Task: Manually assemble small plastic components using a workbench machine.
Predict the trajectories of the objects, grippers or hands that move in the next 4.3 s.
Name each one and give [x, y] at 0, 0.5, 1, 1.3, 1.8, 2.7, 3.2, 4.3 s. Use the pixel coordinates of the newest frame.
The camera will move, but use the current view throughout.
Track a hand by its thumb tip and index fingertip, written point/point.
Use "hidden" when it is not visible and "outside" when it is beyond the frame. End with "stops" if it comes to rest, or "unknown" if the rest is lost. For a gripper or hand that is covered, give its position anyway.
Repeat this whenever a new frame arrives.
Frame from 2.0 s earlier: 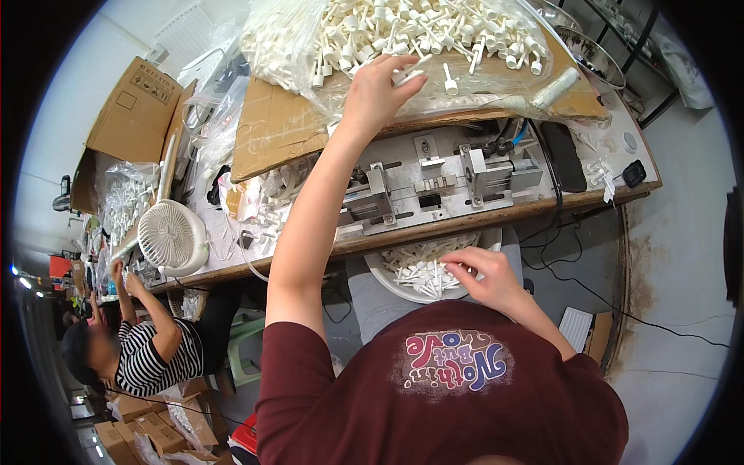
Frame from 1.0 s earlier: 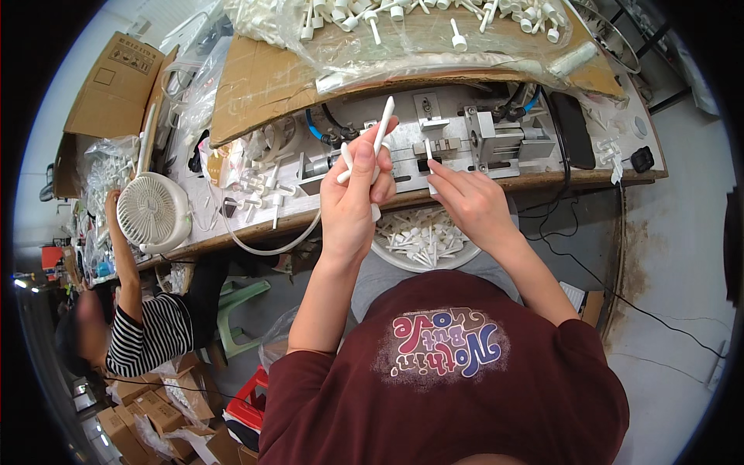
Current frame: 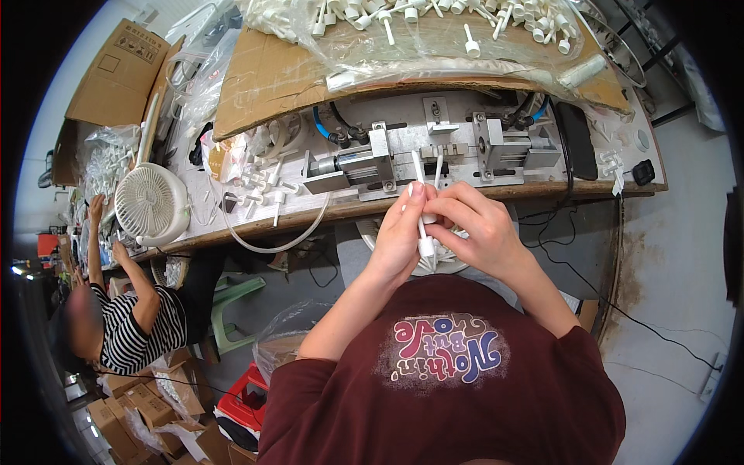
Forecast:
white plastic applicator: [422, 192] [437, 169] [435, 148] [438, 165] hidden hidden hidden hidden
white plastic applicator: [423, 232] [390, 219] [389, 215] [390, 213] [442, 167] [436, 167] hidden hidden
white plastic applicator: [370, 200] [374, 210] [378, 211] [380, 213] [385, 215] [384, 225] [439, 169] [436, 221]
left hand: [414, 181]/[437, 198] [383, 183]/[412, 194] [379, 186]/[410, 185] [373, 182]/[404, 172] [405, 200]/[398, 164] [353, 187]/[379, 231] [409, 209]/[400, 174] [376, 218]/[377, 198]
right hand: [433, 224]/[429, 204] [448, 198]/[445, 184] [448, 186]/[446, 180] [430, 228]/[426, 205] [448, 197]/[446, 183] [429, 253]/[422, 228] [442, 200]/[441, 183] [476, 49]/[478, 39]

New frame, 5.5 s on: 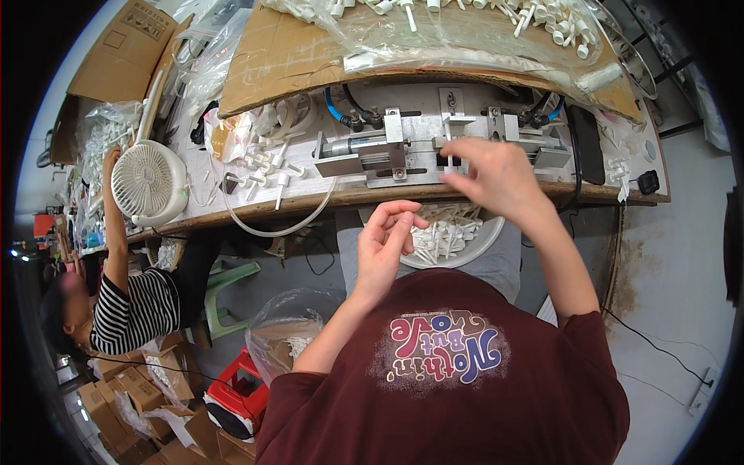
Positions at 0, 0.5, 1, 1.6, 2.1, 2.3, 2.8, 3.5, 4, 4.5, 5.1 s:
white plastic applicator: hidden hidden hidden hidden hidden hidden [506, 33] [495, 144] [455, 140] [474, 157] hidden
white plastic applicator: hidden hidden hidden hidden hidden hidden hidden hidden [427, 33] [435, 117] [444, 180]
left hand: [408, 216]/[415, 207] [374, 225]/[378, 212] [363, 224]/[365, 211] [409, 212]/[412, 195] [447, 47]/[437, 8] [457, 43]/[451, 21] [451, 33]/[446, 15] [461, 35]/[457, 14] [454, 52]/[437, 19] [441, 158]/[442, 125] [440, 215]/[448, 193]
right hand: [447, 173]/[452, 152] outside outside [429, 35]/outside [496, 28]/outside [500, 54]/[501, 31] [489, 48]/[494, 31] [474, 176]/[485, 156] [450, 182]/[453, 173] [545, 151]/[546, 148] [573, 140]/[606, 136]

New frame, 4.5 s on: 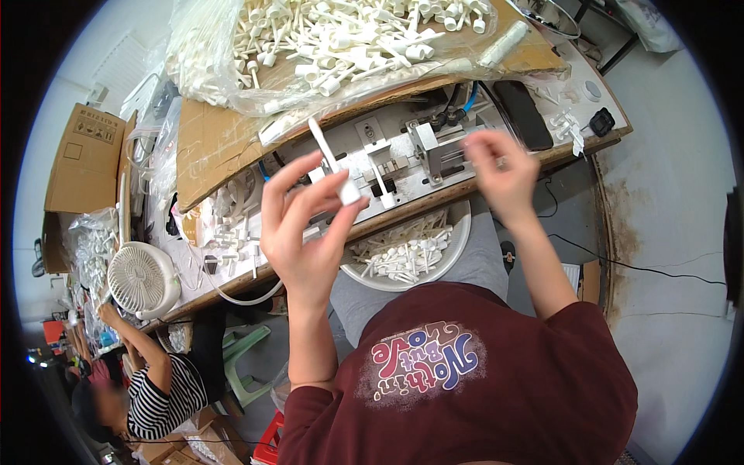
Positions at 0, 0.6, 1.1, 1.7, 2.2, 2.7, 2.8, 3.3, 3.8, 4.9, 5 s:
white plastic applicator: [335, 166] [378, 211] [387, 203] [371, 178] [379, 170] [379, 170] [380, 168] hidden hidden hidden hidden
white plastic applicator: hidden hidden hidden hidden hidden [394, 42] [400, 32] [396, 183] [379, 176] hidden hidden
white plastic applicator: hidden hidden hidden hidden hidden hidden hidden [415, 195] [437, 120] [382, 182] [383, 181]
left hand: [356, 199]/[341, 173] [386, 243]/[383, 223] [394, 232]/[392, 214] [385, 213]/[381, 194] [394, 209]/[391, 191] [394, 209]/[390, 192] [396, 208]/[391, 192] [386, 203]/[386, 169] [394, 216]/[389, 198] [358, 92]/[347, 77] [354, 86]/[342, 77]
right hand: [468, 144]/[469, 140] [510, 115]/[542, 97] [515, 111]/[541, 93] [407, 71]/[407, 47] [388, 62]/[387, 42] [390, 48]/[385, 37] [401, 38]/[396, 26] [421, 168]/[415, 175] [457, 129]/[438, 111] [401, 210]/[392, 194] [400, 209]/[390, 192]

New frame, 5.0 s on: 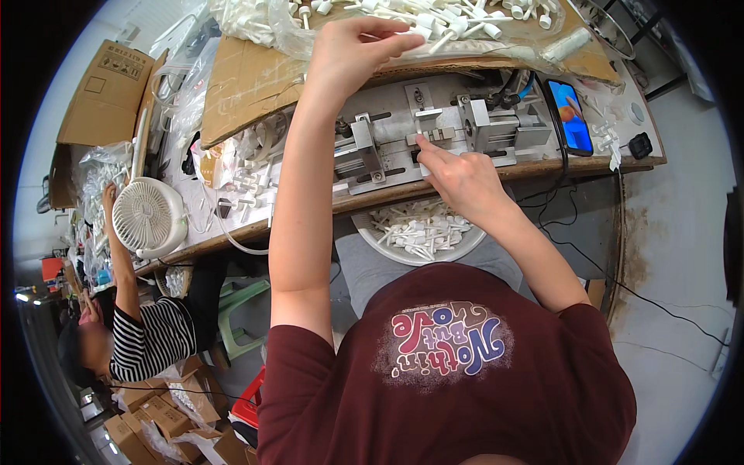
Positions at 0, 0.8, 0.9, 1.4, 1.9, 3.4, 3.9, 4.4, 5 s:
white plastic applicator: [407, 36] [421, 144] [421, 138] [419, 135] [422, 173] hidden hidden hidden hidden
white plastic applicator: hidden [454, 38] [455, 36] [463, 60] [434, 147] hidden hidden hidden hidden
white plastic applicator: hidden hidden hidden hidden hidden [436, 34] [432, 33] [423, 100] [421, 141]
left hand: [416, 42]/[402, 32] [430, 181]/[432, 162] [434, 178]/[434, 158] [433, 174]/[431, 157] [413, 56]/[396, 37] [429, 173]/[429, 156] [432, 175]/[428, 156] [433, 138]/[426, 108] [427, 181]/[428, 163]
right hand: [434, 177]/[428, 158] [461, 44]/[456, 32] [464, 43]/[459, 31] [470, 80]/[463, 57] [444, 175]/[440, 159] [447, 35]/[448, 28] [464, 42]/[443, 31] [439, 112]/[426, 66] [488, 23]/[480, 8]

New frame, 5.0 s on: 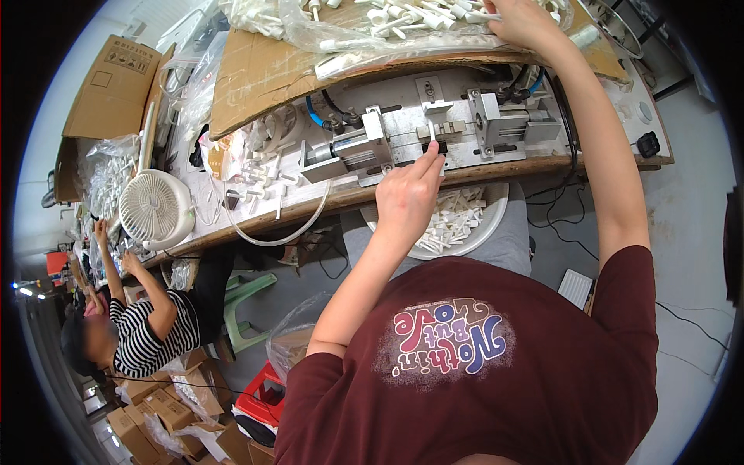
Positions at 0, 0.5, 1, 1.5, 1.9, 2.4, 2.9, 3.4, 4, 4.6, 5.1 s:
white plastic applicator: [432, 138] [434, 131] [438, 153] hidden hidden hidden hidden hidden hidden hidden hidden
white plastic applicator: [484, 17] [504, 24] [449, 166] [431, 133] hidden hidden hidden hidden hidden hidden hidden
white plastic applicator: hidden [537, 20] [480, 132] [503, 126] [485, 136] [431, 139] [432, 133] [442, 192] hidden hidden hidden
white plastic applicator: hidden [543, 32] [484, 106] [483, 125] [467, 132] [486, 128] [499, 132] [439, 140] [435, 137] [435, 148] hidden
left hand: [438, 178]/[440, 160] [441, 171]/[441, 151] [449, 198]/[451, 167] [441, 171]/[441, 152] [459, 176]/[458, 151] [443, 179]/[442, 159] [443, 171]/[441, 153] [451, 230]/[448, 210] [464, 249]/[457, 227] [456, 245]/[447, 230] [450, 250]/[440, 238]
right hand: [498, 22]/[490, 6] [521, 23]/[516, 17] [480, 115]/[467, 122] [513, 119]/[489, 116] [492, 136]/[471, 127] [490, 136]/[480, 121] [493, 161]/[489, 133] [455, 177]/[447, 160] [450, 177]/[444, 161] [426, 130]/[425, 109] [423, 18]/outside

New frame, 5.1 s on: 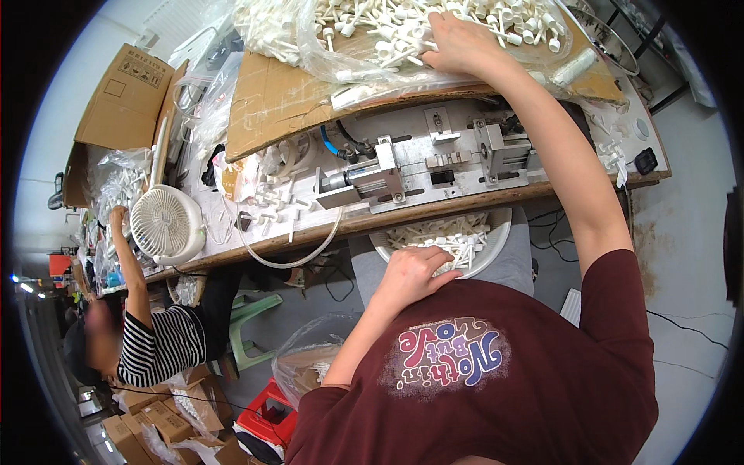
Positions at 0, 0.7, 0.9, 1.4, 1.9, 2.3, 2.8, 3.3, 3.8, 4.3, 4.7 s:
white plastic applicator: hidden [453, 23] [471, 35] [461, 165] [471, 213] [467, 218] [438, 161] [439, 164] hidden hidden hidden
white plastic applicator: hidden hidden hidden [450, 147] [466, 188] [464, 181] [479, 187] [475, 203] [439, 186] [439, 162] [443, 178]
bunch of white plastic applicators: hidden [473, 26] [487, 33] [479, 165] [492, 202] [494, 198] [510, 205] [515, 203] [524, 195] [519, 209] [505, 209]
left hand: [456, 274]/[446, 262] [459, 268]/[450, 257] [457, 241]/[452, 219] [471, 208]/[461, 163] [477, 236]/[470, 211] [477, 243]/[465, 219] [451, 200]/[449, 187] [457, 213]/[457, 187] [453, 209]/[446, 189] [450, 199]/[449, 181] [493, 246]/[494, 216]
right hand: [431, 48]/[440, 26] [460, 30]/[467, 26] [462, 29]/[460, 34] [456, 160]/[445, 166] [478, 185]/[467, 208] [479, 186]/[470, 192] [493, 194]/[486, 193] [493, 199]/[484, 200] [513, 175]/[503, 199] [511, 187]/[506, 224] [491, 187]/[486, 219]

